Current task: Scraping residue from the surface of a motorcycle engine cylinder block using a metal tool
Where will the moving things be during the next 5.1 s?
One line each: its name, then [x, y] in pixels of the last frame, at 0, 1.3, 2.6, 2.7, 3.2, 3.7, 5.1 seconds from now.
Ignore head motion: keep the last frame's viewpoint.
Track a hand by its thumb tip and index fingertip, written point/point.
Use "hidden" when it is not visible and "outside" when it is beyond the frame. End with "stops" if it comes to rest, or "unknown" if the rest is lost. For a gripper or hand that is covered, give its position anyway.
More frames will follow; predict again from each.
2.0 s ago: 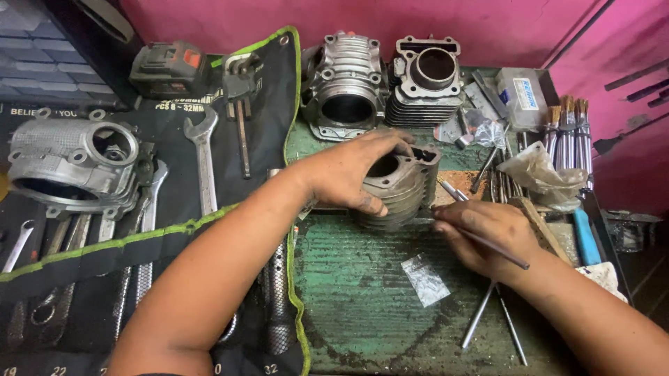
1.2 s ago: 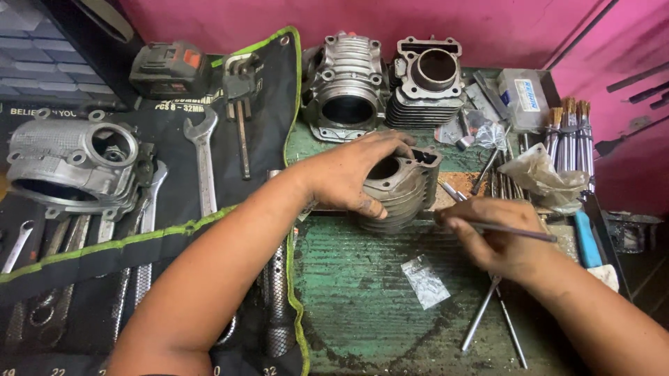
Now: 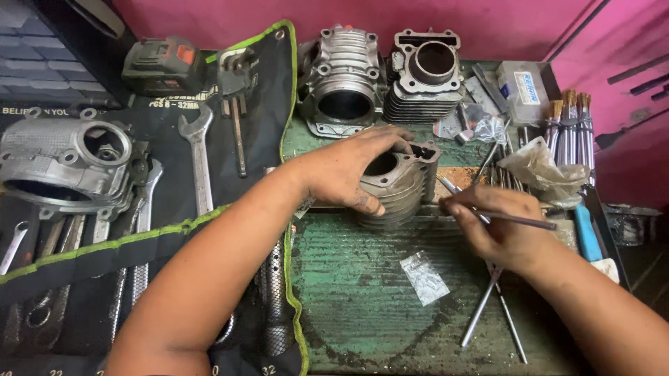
long thin metal scraper: [493, 215] [484, 238] [467, 272] [481, 273] [465, 273] [479, 274] [462, 270]
left hand: [378, 216]/[409, 153] [384, 218]/[410, 152] [406, 216]/[416, 147] stops
right hand: [453, 212]/[448, 205] [438, 230]/[435, 228] [421, 252]/[420, 242] [431, 252]/[428, 242] [417, 262]/[412, 254] [430, 255]/[428, 247] [414, 258]/[412, 248]

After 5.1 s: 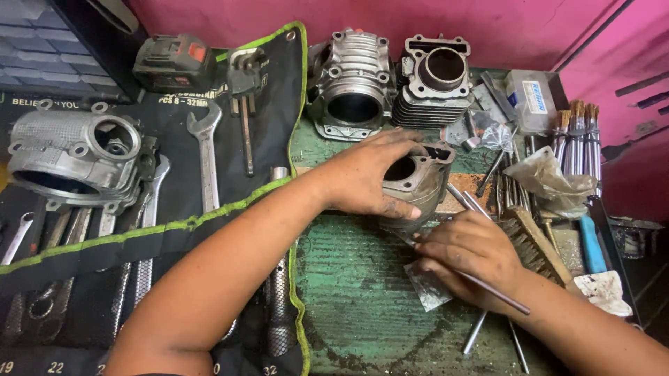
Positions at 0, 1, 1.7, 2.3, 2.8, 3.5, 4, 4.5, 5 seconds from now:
dirty finned engine cylinder block: [414, 186] [416, 186] [416, 186] [417, 187] [409, 186] [404, 184] [411, 185] [409, 175] [401, 182]
long thin metal scraper: [468, 277] [462, 275] [475, 279] [459, 277] [503, 228] [504, 233] [483, 256] [479, 243] [486, 250]
left hand: [417, 220]/[426, 150] [422, 220]/[428, 151] [420, 222]/[428, 151] [425, 221]/[429, 150] [405, 218]/[421, 149] [392, 213]/[422, 155] [415, 234]/[430, 163] [375, 215]/[422, 151] [372, 220]/[421, 153]
right hand: [419, 263]/[418, 253] [415, 257]/[411, 250] [436, 254]/[431, 258] [411, 260]/[408, 251] [464, 215]/[461, 218] [461, 214]/[460, 198] [443, 230]/[448, 216] [455, 223]/[451, 209] [455, 220]/[452, 212]

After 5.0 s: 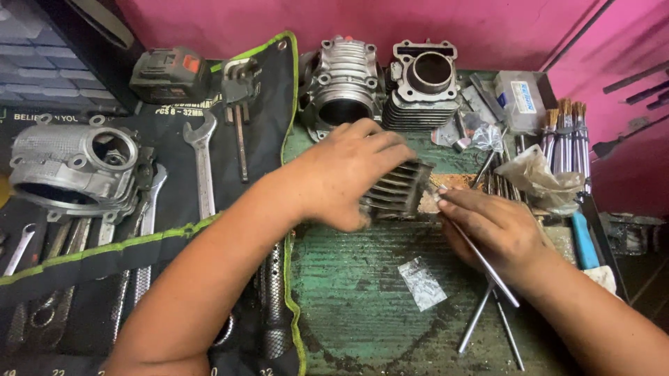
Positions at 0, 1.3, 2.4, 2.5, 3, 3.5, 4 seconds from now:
dirty finned engine cylinder block: [389, 184] [405, 169] [408, 173] [410, 172] [398, 169] stops
long thin metal scraper: [475, 249] [450, 261] [455, 279] [461, 279] [471, 261] [472, 255] [466, 260]
left hand: [362, 222]/[407, 155] [395, 197]/[426, 118] [412, 210]/[433, 133] [414, 213]/[436, 137] [398, 185]/[422, 118] [414, 197]/[424, 143] [406, 192]/[412, 136]
right hand: [445, 220]/[440, 212] [434, 233]/[434, 211] [429, 245]/[425, 228] [427, 244]/[427, 234] [436, 221]/[438, 215] [439, 216]/[436, 204] [439, 224]/[432, 210]

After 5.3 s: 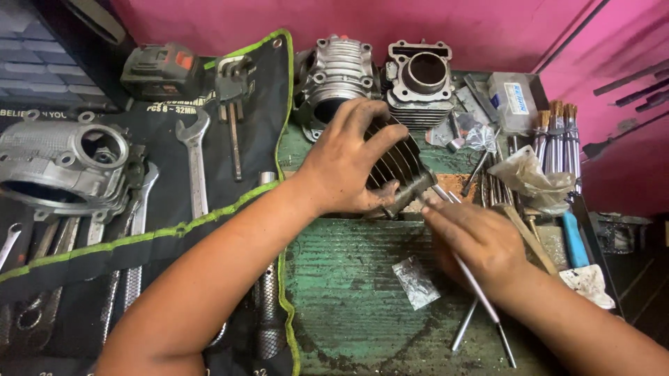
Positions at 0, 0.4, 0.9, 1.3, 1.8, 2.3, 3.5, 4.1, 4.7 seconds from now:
long thin metal scraper: [462, 266] [460, 262] [450, 256] [449, 258] [466, 254] [474, 251] [473, 247] [463, 279] [446, 266]
right hand: [431, 227]/[426, 214] [437, 228]/[423, 213] [435, 221]/[425, 210] [434, 224]/[425, 212] [444, 218]/[429, 205] [448, 213]/[438, 205] [443, 211]/[435, 201] [421, 246]/[416, 237] [412, 236]/[404, 228]

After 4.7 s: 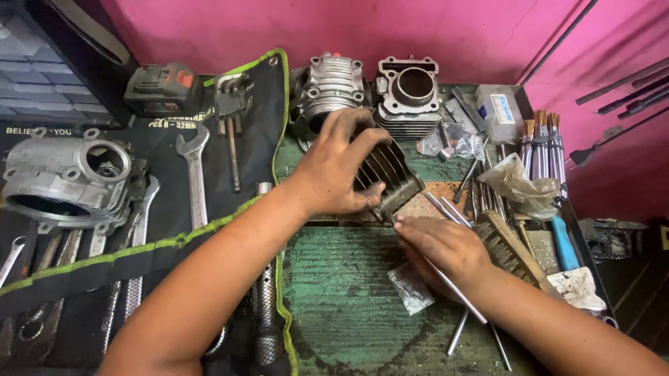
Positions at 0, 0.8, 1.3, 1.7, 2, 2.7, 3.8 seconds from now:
dirty finned engine cylinder block: [385, 175] [396, 189] [409, 181] [409, 182] [409, 183] [405, 183] [392, 180]
long thin metal scraper: [438, 270] [439, 289] [443, 265] [443, 257] [464, 269] [454, 286] [455, 254]
left hand: [381, 189]/[386, 135] [402, 197]/[412, 156] [398, 194]/[426, 163] [387, 238]/[427, 171] [388, 230]/[425, 167] [380, 228]/[418, 165] [390, 194]/[392, 134]
right hand: [405, 243]/[397, 234] [406, 253]/[398, 244] [404, 241]/[401, 231] [404, 241]/[400, 234] [420, 238]/[418, 230] [419, 250]/[421, 239] [431, 228]/[424, 210]

